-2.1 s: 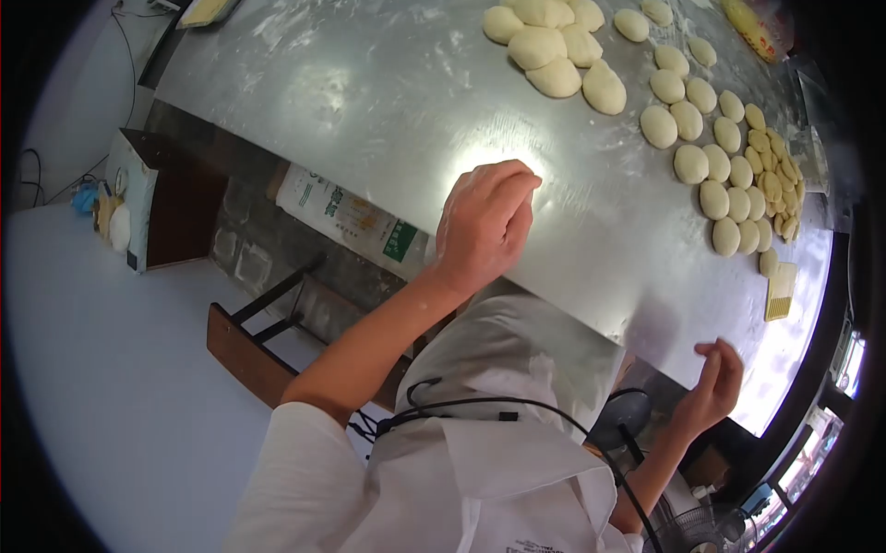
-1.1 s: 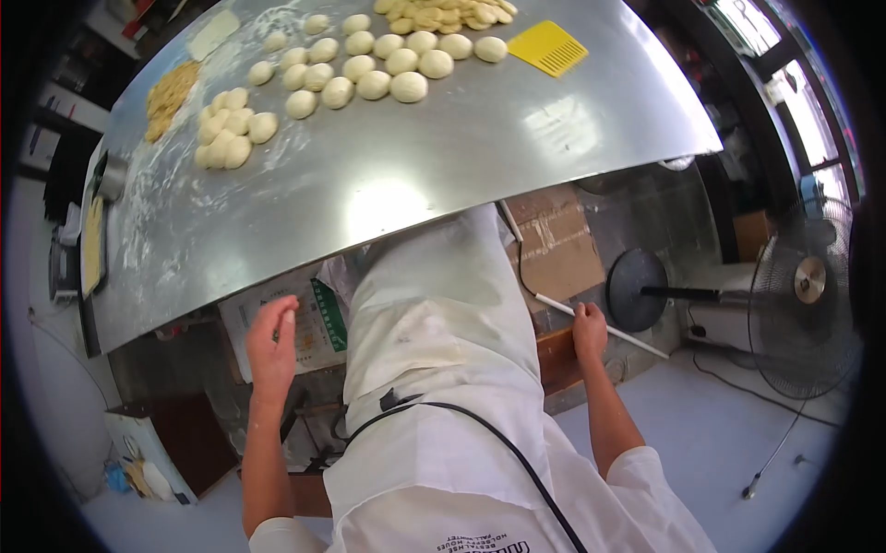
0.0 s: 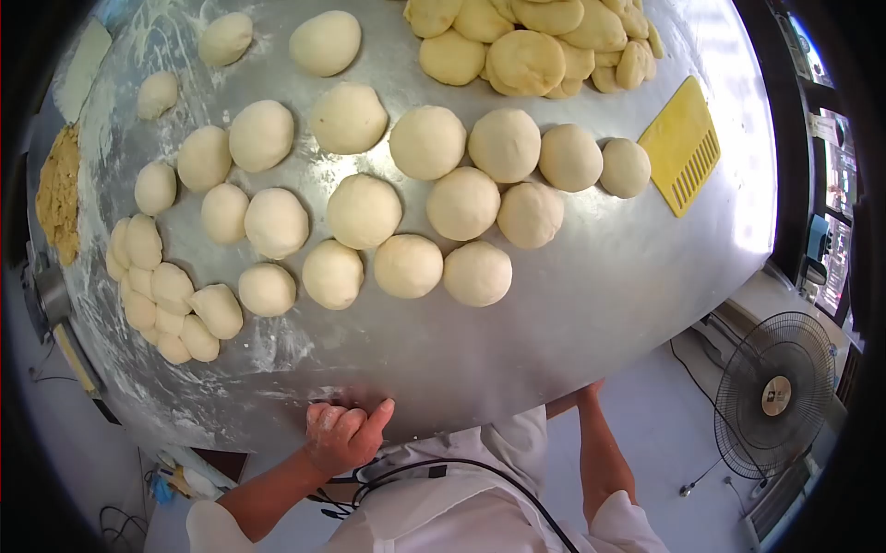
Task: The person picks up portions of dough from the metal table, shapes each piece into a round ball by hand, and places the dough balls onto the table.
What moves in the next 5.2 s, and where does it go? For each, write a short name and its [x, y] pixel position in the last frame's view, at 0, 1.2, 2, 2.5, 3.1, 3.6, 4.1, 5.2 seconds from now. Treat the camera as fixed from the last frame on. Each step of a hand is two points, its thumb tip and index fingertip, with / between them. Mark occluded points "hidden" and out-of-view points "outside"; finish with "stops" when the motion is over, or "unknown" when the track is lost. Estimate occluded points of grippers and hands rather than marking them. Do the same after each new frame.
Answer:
pale dough ball: [217, 310] [217, 310] [217, 310] [229, 316] [367, 454] [380, 400] [428, 473] [448, 488]
brown wooden bench: [561, 405] [326, 509] [346, 529] stops
left hand: [370, 419]/[390, 407] [340, 427]/[333, 422] [330, 438]/[328, 441] [316, 443]/[309, 445] [313, 441]/[308, 444] [335, 452]/[324, 441] [400, 493]/[423, 449] [427, 482]/[451, 460]
right hand: [591, 350]/[586, 349] [577, 340]/[576, 338] [315, 442]/[281, 410] [229, 339]/[212, 323] [329, 462]/[291, 455] [385, 417]/[382, 395] [424, 489]/[398, 483] [459, 524]/[436, 507]

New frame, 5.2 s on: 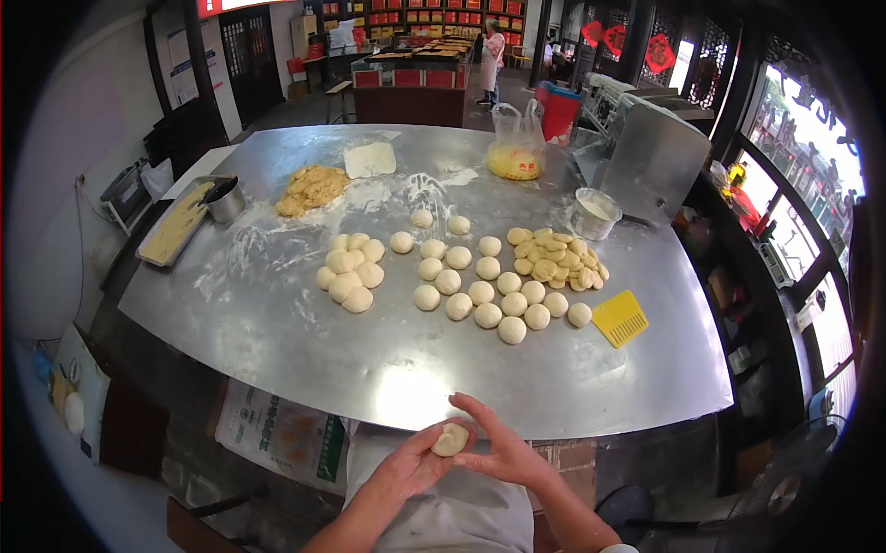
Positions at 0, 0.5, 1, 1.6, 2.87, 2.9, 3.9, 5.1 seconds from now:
pale dough ball: [450, 440] [450, 442] [464, 430] [465, 433] [413, 383] [417, 379] [406, 268] [404, 269]
pale dough ball: [341, 261] [341, 261] [341, 261] [341, 261] [341, 261] [341, 261] [341, 261] [420, 378]
left hand: [438, 427]/[462, 421] [440, 432]/[465, 423] [436, 421]/[462, 417] [438, 425]/[467, 423] [421, 393]/[422, 365] [417, 394]/[419, 367] [408, 276]/[405, 252] [405, 383]/[407, 368]
right hand: [450, 457]/[455, 402] [437, 453]/[433, 418] [450, 425]/[454, 396] [457, 420]/[459, 387] [493, 404]/[494, 383] [494, 405]/[494, 386] [498, 402]/[496, 392] [456, 405]/[472, 365]

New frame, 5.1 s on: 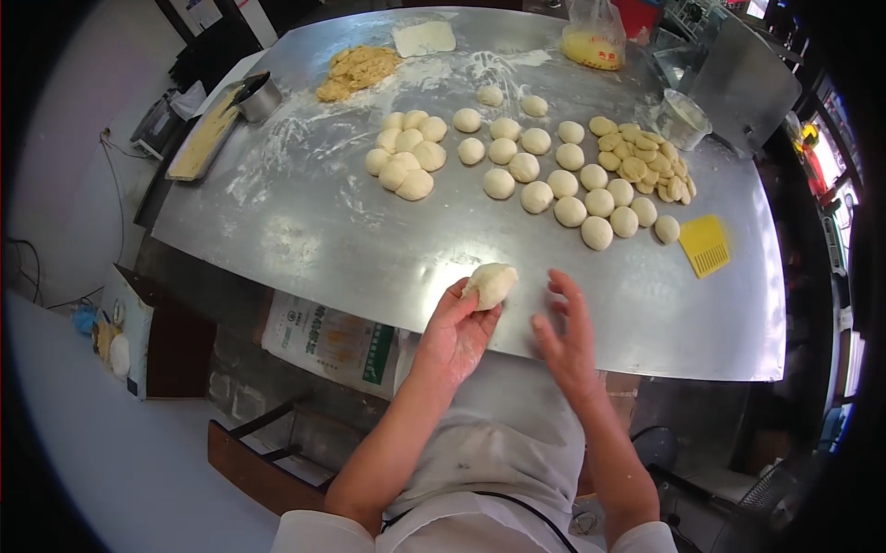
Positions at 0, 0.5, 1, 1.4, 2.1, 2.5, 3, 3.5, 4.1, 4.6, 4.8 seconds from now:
pale dough ball: [490, 285] [549, 305] [560, 308] [568, 310] [538, 354] [544, 359] [543, 373] [534, 364] [540, 360] [520, 360] [506, 359]
left hand: [472, 291]/[475, 271] [453, 350]/[467, 336] [450, 352]/[461, 338] [451, 354]/[460, 344] [536, 334]/[555, 333] [553, 349]/[558, 337] [528, 347]/[553, 346] [544, 348]/[547, 338] [511, 338]/[543, 333] [496, 341]/[530, 340] [481, 344]/[519, 340]
right hand: [531, 322]/[556, 274] [547, 320]/[558, 277] [504, 301]/[520, 258] [574, 298]/[590, 272] [541, 371]/[563, 309] [535, 376]/[547, 330] [528, 386]/[538, 317] [522, 378]/[530, 338] [528, 356]/[524, 329] [505, 354]/[499, 327] [508, 343]/[497, 315]

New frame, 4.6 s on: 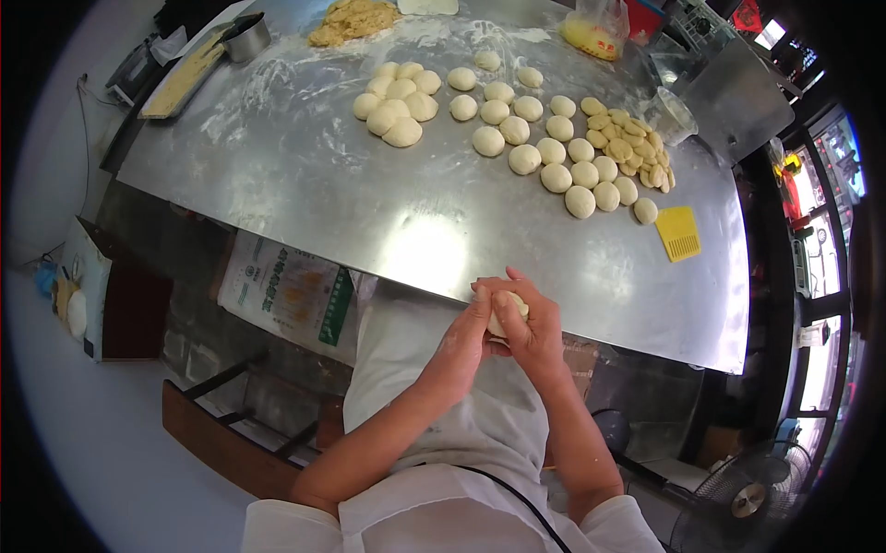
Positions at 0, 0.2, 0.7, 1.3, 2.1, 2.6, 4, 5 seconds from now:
pale dough ball: [507, 312] [497, 309] [505, 313] [502, 315] [473, 244] [454, 170] [454, 136] [454, 136]
pale dough ball: [383, 119] [383, 119] [383, 119] [383, 119] [383, 119] [383, 119] [447, 230] [541, 268]
left hand: [484, 290]/[515, 295] [470, 291]/[505, 292] [472, 287]/[515, 305] [484, 290]/[518, 283] [469, 258]/[461, 209] [469, 178]/[455, 145] [436, 227]/[450, 220] [465, 318]/[478, 310]
right hand: [491, 305]/[484, 278] [500, 290]/[487, 262] [497, 292]/[493, 261] [507, 308]/[515, 263] [581, 294]/[587, 278] [577, 287]/[579, 274] [572, 289]/[577, 271] [519, 242]/[537, 213]

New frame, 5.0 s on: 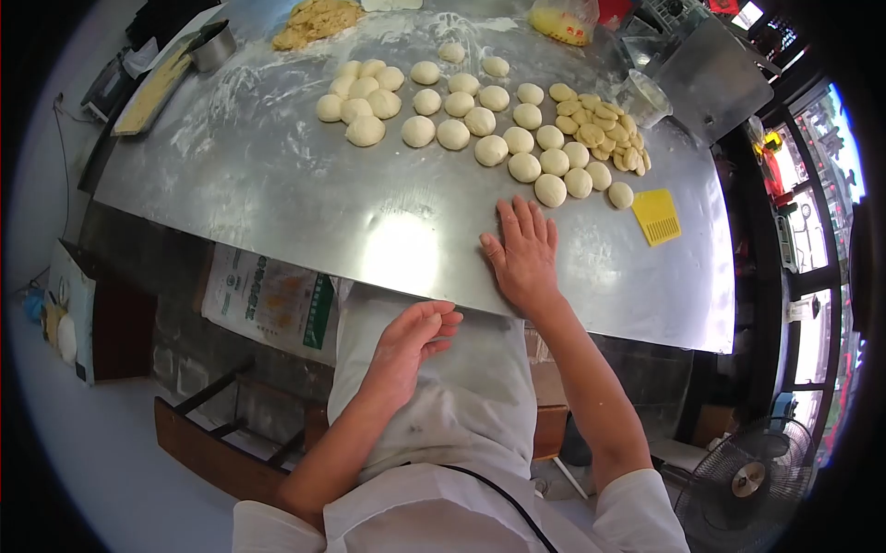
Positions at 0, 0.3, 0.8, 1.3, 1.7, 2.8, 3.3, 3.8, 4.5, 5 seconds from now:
pale dough ball: [512, 261] [540, 270] [507, 307] [492, 304] [499, 321] [472, 312] [469, 316] [465, 295] [449, 301] [455, 305]
left hand: [436, 316]/[449, 308] [448, 312]/[462, 303] [503, 300]/[517, 299] [494, 299]/[499, 292] [482, 300]/[505, 299] [459, 295]/[485, 291] [457, 302]/[479, 301] [438, 290]/[468, 282] [423, 283]/[462, 290] [428, 286]/[469, 282]
right hand: [488, 236]/[506, 205] [559, 208]/[524, 212] [578, 234]/[522, 225] [479, 324]/[484, 273] [482, 345]/[472, 283] [466, 331]/[490, 254] [452, 330]/[453, 286] [452, 290]/[461, 239] [459, 282]/[444, 251] [470, 289]/[461, 252]

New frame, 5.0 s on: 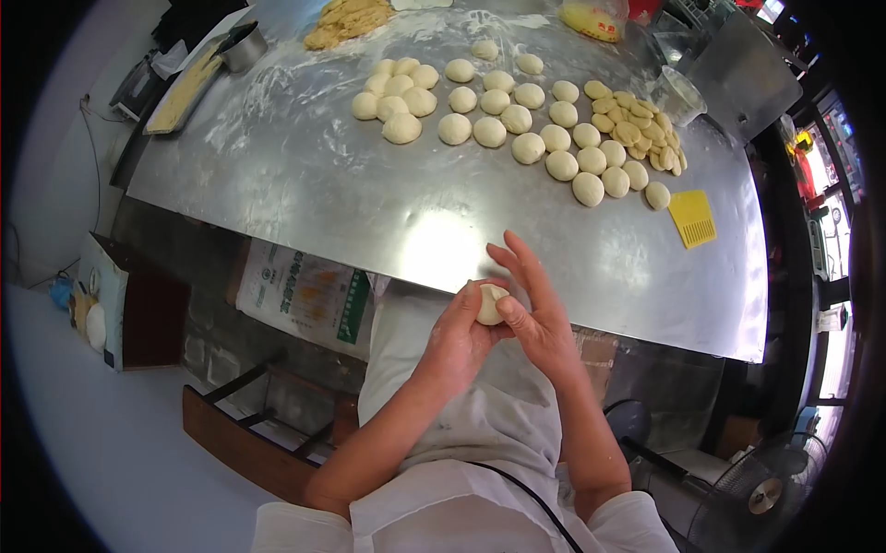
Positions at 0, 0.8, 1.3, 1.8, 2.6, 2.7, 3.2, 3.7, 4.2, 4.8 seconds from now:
pale dough ball: [490, 304] [490, 247] [487, 178] [464, 158] stops
pale dough ball: [401, 129] [401, 129] [401, 129] [401, 129] [387, 132] [373, 144] [529, 258] [555, 275] [556, 264] [529, 305]
left hand: [464, 284]/[505, 281] [410, 227]/[412, 207] [409, 232]/[407, 211] [412, 229]/[399, 202] [383, 126]/[375, 124] [363, 141]/[364, 135] [516, 266]/[525, 254] [468, 305]/[470, 287] [466, 316]/[474, 304] [521, 294]/[519, 275]
right hand: [506, 288]/[497, 250] [508, 289]/[536, 233] [471, 192]/[485, 152] [517, 246]/[517, 223] [552, 271]/[551, 259] [551, 269]/[550, 258] [519, 250]/[525, 231] [583, 244]/[594, 213] [570, 216]/[568, 202] [524, 315]/[535, 290]

